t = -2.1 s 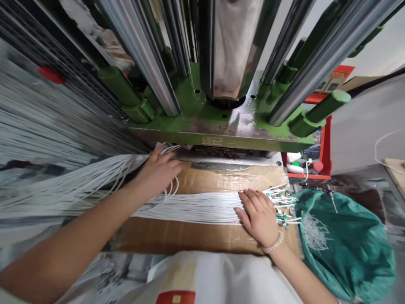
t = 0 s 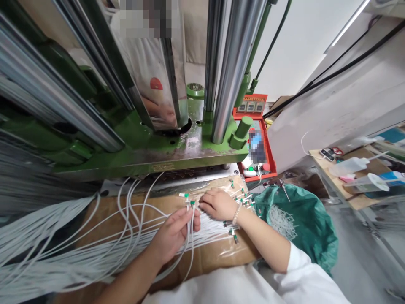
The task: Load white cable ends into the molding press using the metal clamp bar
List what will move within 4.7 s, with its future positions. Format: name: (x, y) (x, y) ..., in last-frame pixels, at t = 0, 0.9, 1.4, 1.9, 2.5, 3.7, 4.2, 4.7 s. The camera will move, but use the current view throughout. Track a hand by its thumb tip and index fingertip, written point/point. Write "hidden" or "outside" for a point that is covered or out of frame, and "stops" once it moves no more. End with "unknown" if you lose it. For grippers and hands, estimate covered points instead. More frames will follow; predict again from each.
small bunch of white cables: (190, 224) (182, 220) (184, 225) (184, 226) (180, 222) (178, 216) stops
left hand: (194, 210)/(198, 215) (195, 204)/(192, 207) (207, 206)/(200, 215) (208, 208)/(199, 217) (201, 198)/(193, 204) (200, 195)/(195, 197) (199, 196)/(192, 200) (185, 182)/(178, 190)
right hand: (199, 204)/(202, 203) (208, 210)/(200, 203) (202, 194)/(197, 195) (202, 196)/(195, 190) (202, 193)/(196, 192) (201, 195)/(195, 190) stops

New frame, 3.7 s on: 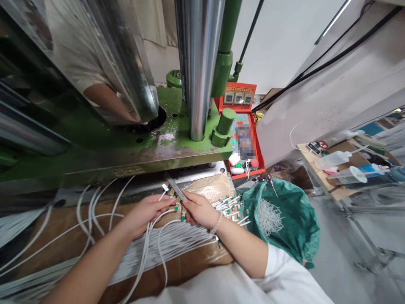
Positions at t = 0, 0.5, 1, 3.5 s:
metal clamp bar: (179, 193) (176, 194) (178, 194) (190, 211)
small bunch of white cables: (96, 208) (96, 208) (96, 208) (150, 198)
small bunch of white cables: (151, 230) (149, 230) (149, 230) (167, 225)
left hand: (178, 203)/(174, 204) (176, 204)/(169, 208) (159, 190)/(153, 198) (155, 211)/(155, 215)

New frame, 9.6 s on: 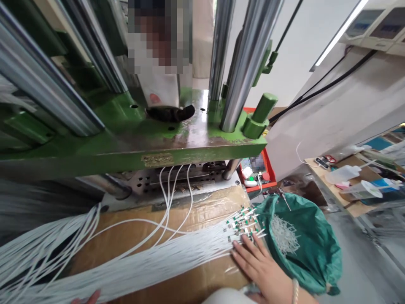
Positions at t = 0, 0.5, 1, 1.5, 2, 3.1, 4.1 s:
small bunch of white cables: hidden hidden hidden hidden (185, 222) (194, 250) (191, 265)
right hand: (246, 285)/(232, 253) (253, 279)/(240, 263) (256, 289)/(243, 265) (208, 234)/(202, 222) (235, 209)/(228, 202) (217, 202)/(213, 197) (196, 206)/(183, 191)

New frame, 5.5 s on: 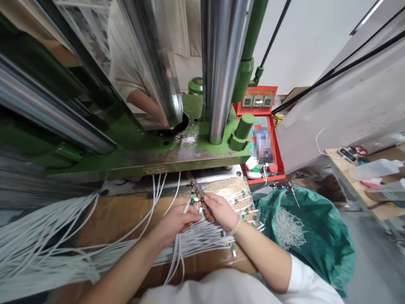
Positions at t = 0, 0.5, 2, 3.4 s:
small bunch of white cables: (178, 236) (180, 237) (177, 230) (168, 221)
left hand: (203, 216)/(194, 219) (202, 218)/(194, 220) (201, 208)/(192, 213) (178, 184)/(176, 189)

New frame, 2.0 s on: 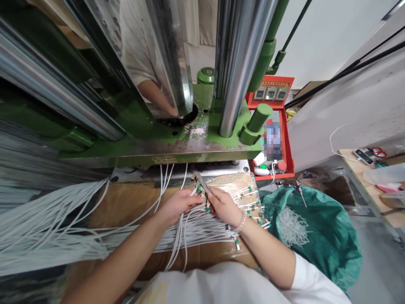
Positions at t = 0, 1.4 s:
small bunch of white cables: (182, 220) (174, 210)
left hand: (207, 200)/(198, 204) (184, 175)/(182, 180)

